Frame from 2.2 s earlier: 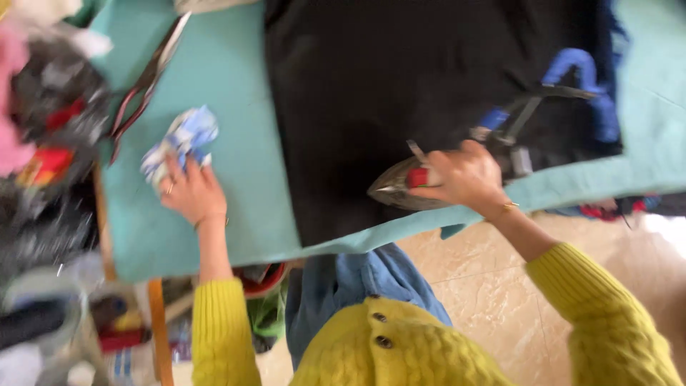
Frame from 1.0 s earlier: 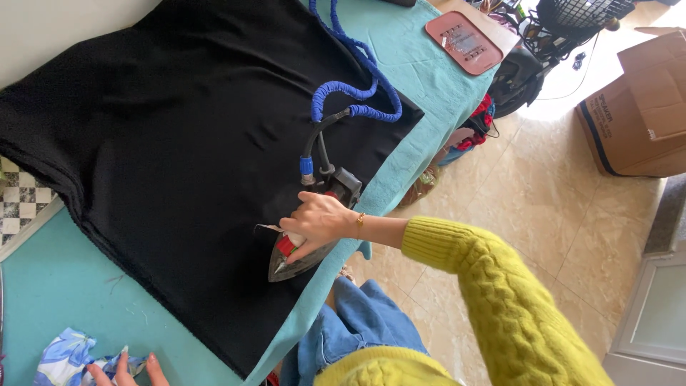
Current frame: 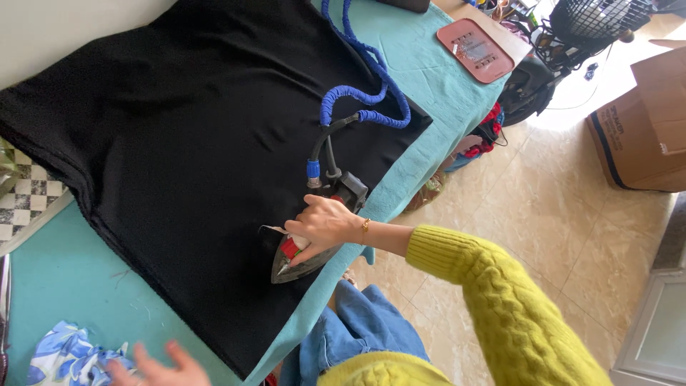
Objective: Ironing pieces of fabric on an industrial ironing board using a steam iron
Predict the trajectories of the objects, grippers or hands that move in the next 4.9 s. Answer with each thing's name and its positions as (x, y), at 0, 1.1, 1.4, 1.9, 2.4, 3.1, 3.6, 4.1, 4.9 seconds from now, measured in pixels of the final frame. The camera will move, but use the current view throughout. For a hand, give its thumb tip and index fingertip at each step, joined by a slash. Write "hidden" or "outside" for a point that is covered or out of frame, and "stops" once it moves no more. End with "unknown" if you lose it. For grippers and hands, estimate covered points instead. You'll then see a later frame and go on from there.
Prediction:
left hand: (179, 332)/(149, 334) (219, 312)/(218, 311) (220, 314)/(220, 311) unknown

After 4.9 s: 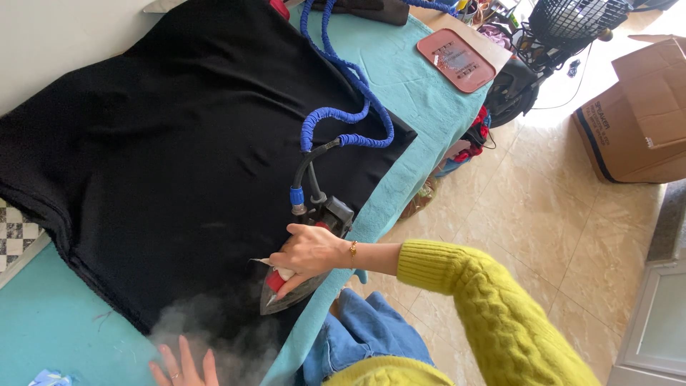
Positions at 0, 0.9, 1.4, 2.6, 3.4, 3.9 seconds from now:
steam iron with blue hose: (304, 258) (304, 259) (304, 259) (254, 250) (268, 272) (266, 273)
left hand: (207, 349)/(179, 338) (207, 354)/(179, 339) (207, 354)/(178, 339) (195, 359)/(175, 345) (189, 363)/(172, 349) (187, 362)/(170, 349)
right hand: (280, 301)/(279, 259) (279, 301)/(276, 259) (279, 301)/(275, 258) (220, 276)/(231, 242) (231, 307)/(241, 260) (227, 306)/(241, 262)

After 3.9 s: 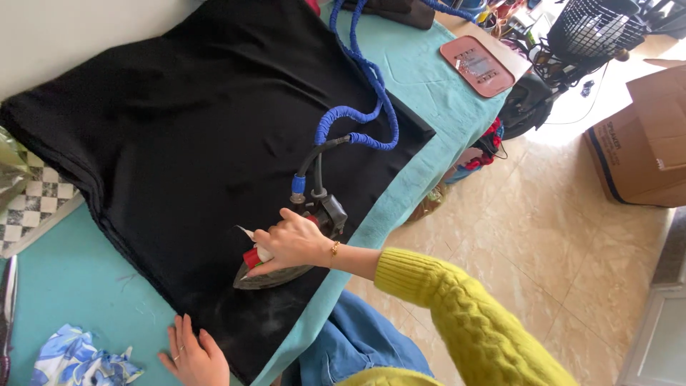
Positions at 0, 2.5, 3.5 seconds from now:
steam iron with blue hose: (287, 249) (290, 245) (237, 253)
left hand: (201, 333)/(186, 318) (205, 318)/(183, 308) (208, 331)/(182, 318)
right hand: (250, 276)/(265, 236) (253, 278)/(248, 233) (190, 272)/(216, 242)

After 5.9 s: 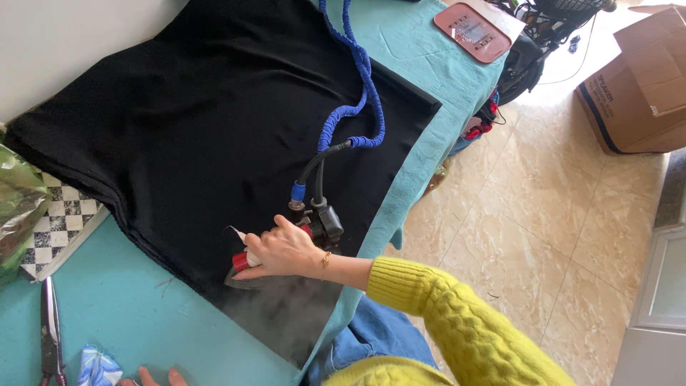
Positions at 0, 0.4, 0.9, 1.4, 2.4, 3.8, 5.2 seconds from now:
steam iron with blue hose: (281, 253) (281, 252) (281, 253) (282, 253) (288, 274) (317, 281) (318, 308)
right hand: (238, 280)/(255, 244) (239, 281)/(255, 244) (237, 280)/(253, 236) (244, 277)/(258, 246) (265, 310)/(272, 271) (309, 327)/(302, 285) (312, 358)/(304, 318)

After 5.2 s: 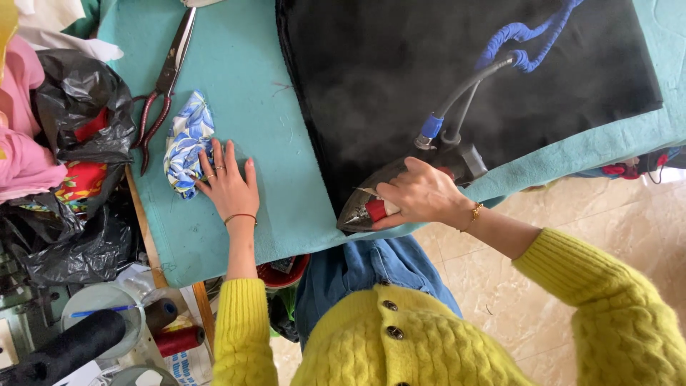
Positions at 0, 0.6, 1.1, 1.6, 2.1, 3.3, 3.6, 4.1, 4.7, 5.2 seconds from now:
steam iron with blue hose: (407, 196) (407, 196) (411, 168) (408, 157) (482, 133) (371, 37) (367, 30) (389, 78) (371, 33) (385, 60)
left hand: (249, 161)/(230, 145) (248, 161)/(230, 145) (249, 162)/(231, 145) (248, 164)/(230, 145) (248, 163)/(231, 145) (363, 194)/(349, 161) (365, 192)/(347, 160) (370, 188)/(354, 152) (369, 190)/(355, 151) (366, 184)/(350, 151)
right hand: (373, 231)/(387, 196) (373, 230)/(388, 195) (378, 192)/(399, 159) (369, 182)/(388, 148) (447, 156)/(469, 124) (321, 28)/(351, 8) (317, 18)/(346, 2) (345, 84)/(372, 65) (319, 29)/(358, 9) (334, 61)/(368, 44)

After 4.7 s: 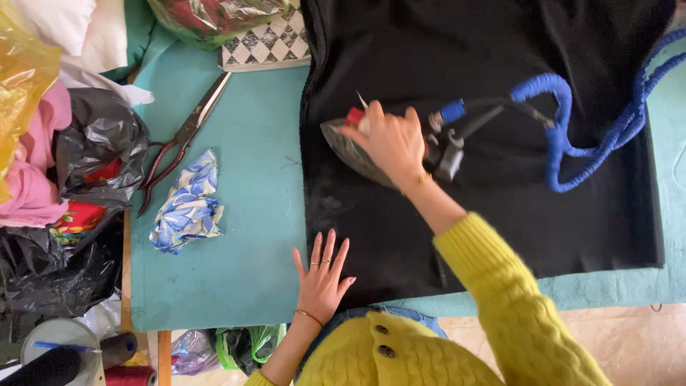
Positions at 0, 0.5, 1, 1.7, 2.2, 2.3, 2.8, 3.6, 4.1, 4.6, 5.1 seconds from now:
steam iron with blue hose: (386, 146) (392, 177) (414, 220) (476, 193) (508, 262) (509, 264) (502, 274) (501, 178) (503, 93) (538, 168) (572, 246)
left hand: (353, 278)/(347, 241) (351, 274)/(342, 241) (347, 262)/(340, 256) (342, 271)/(343, 251) (354, 292)/(362, 284) (351, 293)/(357, 288) (330, 299)/(343, 289) (451, 289)/(447, 266) (452, 292)/(440, 281) (464, 311)/(461, 293) (439, 291)/(445, 268)
right hand: (338, 130)/(378, 123) (343, 166)/(380, 158) (369, 223)/(405, 213) (436, 196)/(466, 175) (467, 281)/(503, 255) (466, 271)/(505, 256) (459, 287)/(491, 264) (460, 165)/(496, 154) (459, 72)/(501, 63) (500, 174)/(530, 148) (530, 260)/(562, 238)

